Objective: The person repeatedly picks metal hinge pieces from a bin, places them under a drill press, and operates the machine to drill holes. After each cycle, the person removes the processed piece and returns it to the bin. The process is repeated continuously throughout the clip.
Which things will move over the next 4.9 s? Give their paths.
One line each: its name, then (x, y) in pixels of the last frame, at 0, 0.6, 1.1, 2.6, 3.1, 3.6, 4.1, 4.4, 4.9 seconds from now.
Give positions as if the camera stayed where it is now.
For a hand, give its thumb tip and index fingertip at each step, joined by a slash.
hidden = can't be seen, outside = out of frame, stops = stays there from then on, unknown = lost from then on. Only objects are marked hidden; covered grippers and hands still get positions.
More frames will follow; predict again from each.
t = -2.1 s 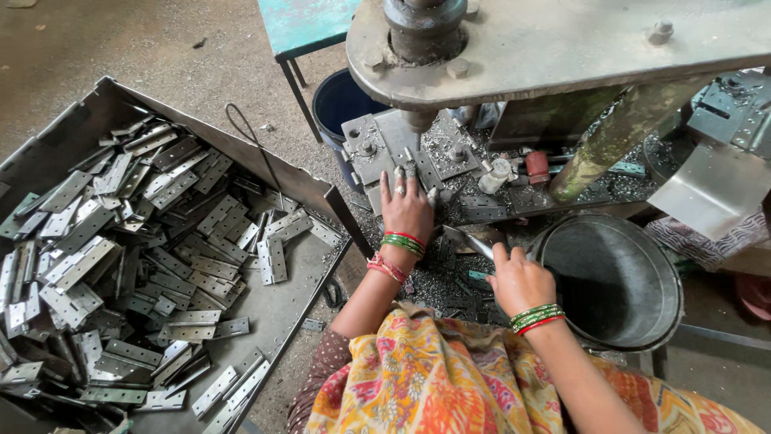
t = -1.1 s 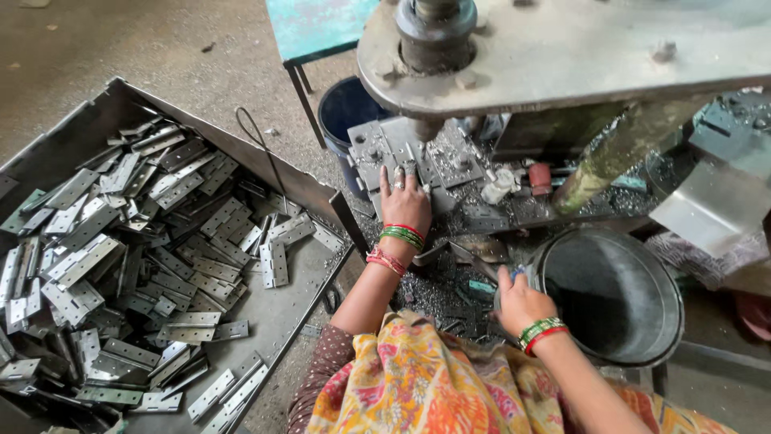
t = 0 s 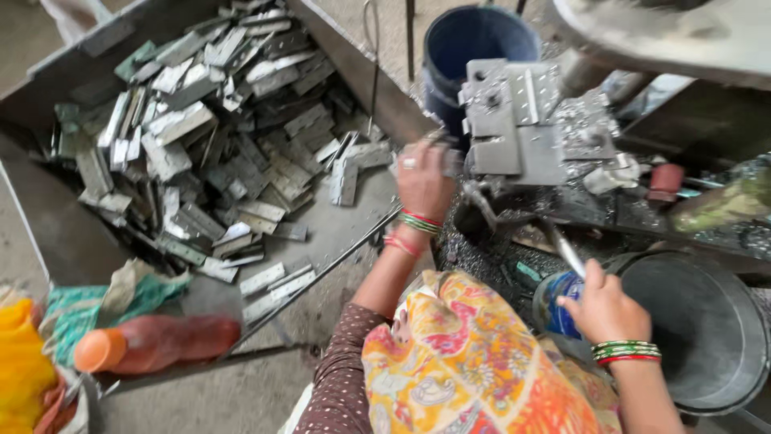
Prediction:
metal press lever handle: (569, 253) (574, 250) (569, 250) (552, 258) (561, 245) (556, 247) (557, 250) (548, 264) (566, 250)
steel hinge: (531, 94) (531, 94) (531, 94) (531, 94) (529, 72) (523, 73) hidden hidden hidden
steel hinge: (345, 183) (347, 183) (346, 163) (546, 138) (548, 125) (538, 120) (535, 99) (535, 91) hidden
left hand: (448, 157)/(441, 143) (346, 183)/(340, 160) (347, 185)/(340, 178) (513, 164)/(505, 146) (526, 169)/(517, 159) (522, 158)/(513, 152) (517, 149)/(511, 147) (520, 141)/(512, 143) (538, 217)/(538, 207)
right hand: (562, 303)/(593, 270) (567, 296)/(602, 271) (564, 293)/(595, 270) (549, 318)/(582, 272) (556, 291)/(587, 268) (551, 299)/(582, 266) (550, 303)/(582, 269) (539, 321)/(573, 279) (563, 292)/(591, 269)

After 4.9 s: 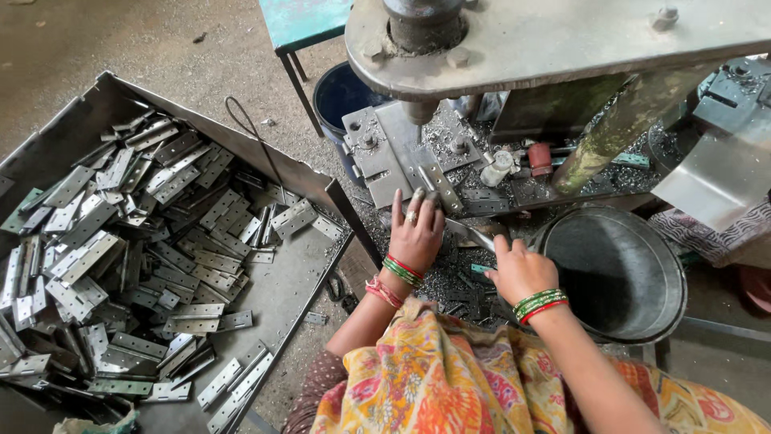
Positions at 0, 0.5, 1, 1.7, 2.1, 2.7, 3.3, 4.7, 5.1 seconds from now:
brass-tinted steel hinge: (438, 189) (396, 180) (420, 169) (409, 153) (403, 139) (397, 128) (401, 133) (401, 133) (396, 127)
steel hinge: (293, 218) (293, 218) (293, 218) (293, 218) (293, 218) (293, 218) (297, 210) (421, 194) (420, 170)
left hand: (438, 220)/(436, 212) (425, 192)/(413, 166) (440, 191)/(419, 186) (429, 180)/(414, 173) (415, 176)/(411, 173) (415, 163)/(408, 163) (297, 216)/(293, 197) (447, 215)/(423, 190) (433, 192)/(418, 176)
right hand: (489, 275)/(503, 249) (490, 274)/(503, 250) (491, 277)/(504, 251) (493, 294)/(502, 256) (493, 289)/(504, 256) (487, 296)/(500, 255) (490, 281)/(507, 251) stops

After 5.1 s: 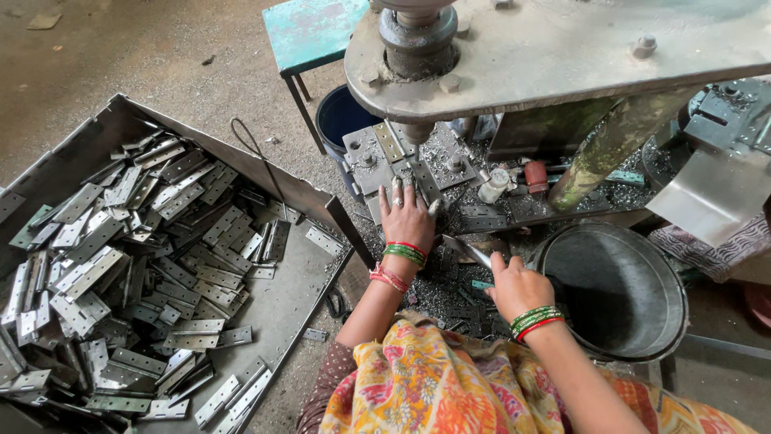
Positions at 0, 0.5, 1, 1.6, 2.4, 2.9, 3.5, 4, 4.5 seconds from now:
metal press lever handle: (475, 253) (474, 259) (476, 267) (476, 255) (472, 276) (474, 255) stops
steel hinge: (417, 181) (414, 178) (412, 176) (405, 168) (393, 146) hidden hidden hidden hidden
dark steel hinge: hidden hidden hidden hidden hidden (440, 211) (395, 188) (411, 180) (407, 168)
left hand: (430, 203)/(415, 188) (428, 205)/(413, 196) (421, 204)/(417, 195) (414, 184)/(408, 185) (408, 179)/(403, 177) (436, 232)/(432, 222) (417, 208)/(395, 189) (430, 198)/(408, 185) (423, 192)/(411, 188)
right hand: (487, 290)/(501, 263) (487, 302)/(501, 265) (487, 311)/(499, 266) (488, 302)/(501, 264) (485, 322)/(496, 276) (483, 290)/(497, 262) (486, 292)/(497, 265) (486, 286)/(504, 268) (485, 309)/(498, 272)

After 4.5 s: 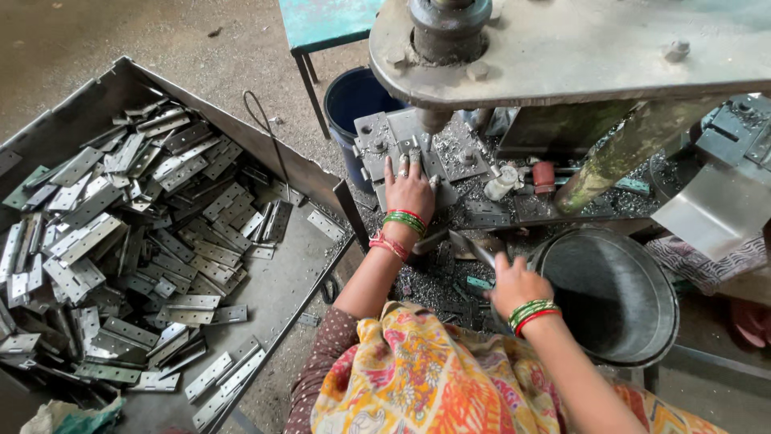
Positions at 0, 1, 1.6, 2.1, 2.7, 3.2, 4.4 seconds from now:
dark steel hinge: (418, 158) (408, 130) (400, 141) (400, 141) (400, 141) (400, 141) (412, 139)
steel hinge: hidden hidden hidden hidden (290, 227) (302, 232) (431, 178)
left hand: (434, 184)/(421, 179) (426, 171)/(418, 174) (295, 207)/(285, 195) (288, 221)/(294, 207) (294, 236)/(269, 211) (294, 231)/(298, 214) (441, 205)/(426, 194)
right hand: (487, 305)/(502, 269) (488, 303)/(505, 263) (485, 291)/(505, 262) (490, 287)/(509, 251) (493, 286)/(514, 251) (495, 285)/(513, 254) (497, 292)/(508, 271)

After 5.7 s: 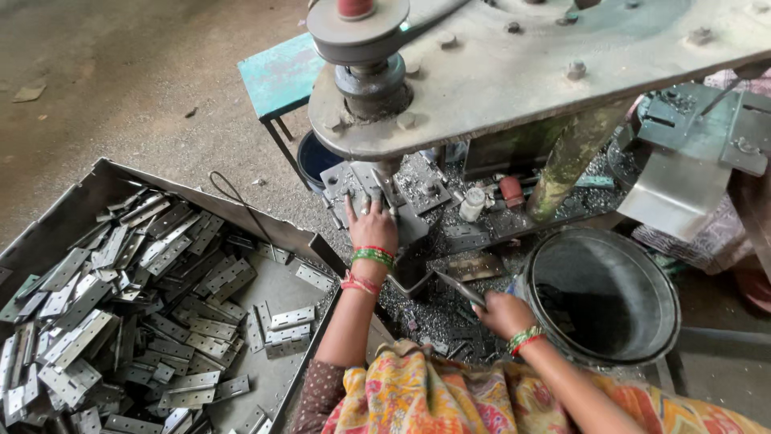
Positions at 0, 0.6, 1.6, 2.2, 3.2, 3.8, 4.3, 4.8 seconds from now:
metal press lever handle: (464, 291) (459, 281) (462, 260) (448, 268) (459, 283) (457, 283) (460, 282) (460, 276)
brownish steel hinge: hidden hidden (428, 236) (378, 212) (397, 210) (390, 205) (380, 194) (376, 177)
left hand: (389, 214)/(388, 216) (388, 211)/(386, 211) (422, 260)/(419, 249) (392, 239)/(385, 225) (411, 232)/(397, 228) (407, 224)/(395, 223) (396, 217)/(391, 214) (393, 207)/(390, 209)
right hand: (471, 306)/(488, 307) (469, 300)/(484, 296) (464, 265)/(484, 258) (460, 267)/(476, 260) (470, 302)/(485, 298) (468, 297)/(483, 292) stops

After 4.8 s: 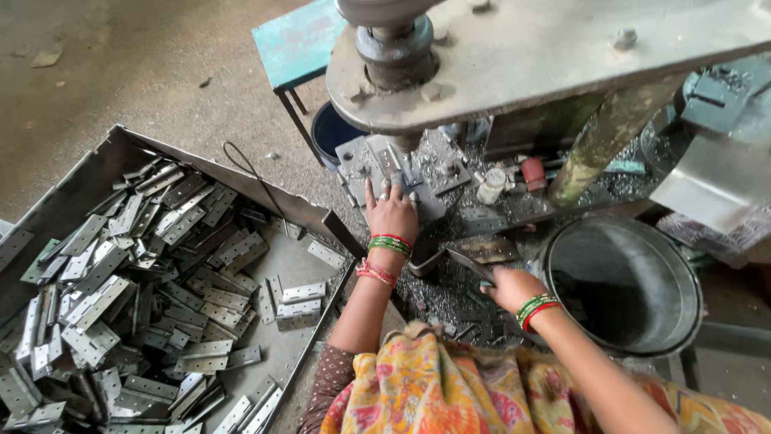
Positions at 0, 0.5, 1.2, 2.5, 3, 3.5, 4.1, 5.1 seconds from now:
metal press lever handle: (473, 266) (476, 286) (486, 262) (471, 266) (468, 249) (467, 253) (479, 280) (473, 261)
brownish steel hinge: (392, 164) (387, 162) (387, 162) (387, 162) (382, 155) (384, 155) (392, 156) (381, 149)
steel hinge: hidden hidden (278, 287) (412, 209) (407, 190) (409, 190) (411, 192) (405, 182)
left hand: (407, 195)/(404, 197) (404, 210)/(399, 200) (300, 300)/(278, 289) (423, 239)/(419, 226) (424, 219)/(415, 216) (421, 215)/(413, 211) (413, 216)/(409, 209) (420, 208)/(412, 210)
right hand: (482, 284)/(497, 280) (489, 297)/(501, 295) (489, 283)/(517, 277) (480, 288)/(502, 280) (488, 273)/(495, 266) (486, 272)/(494, 266) (491, 294)/(506, 293) (482, 286)/(498, 281)

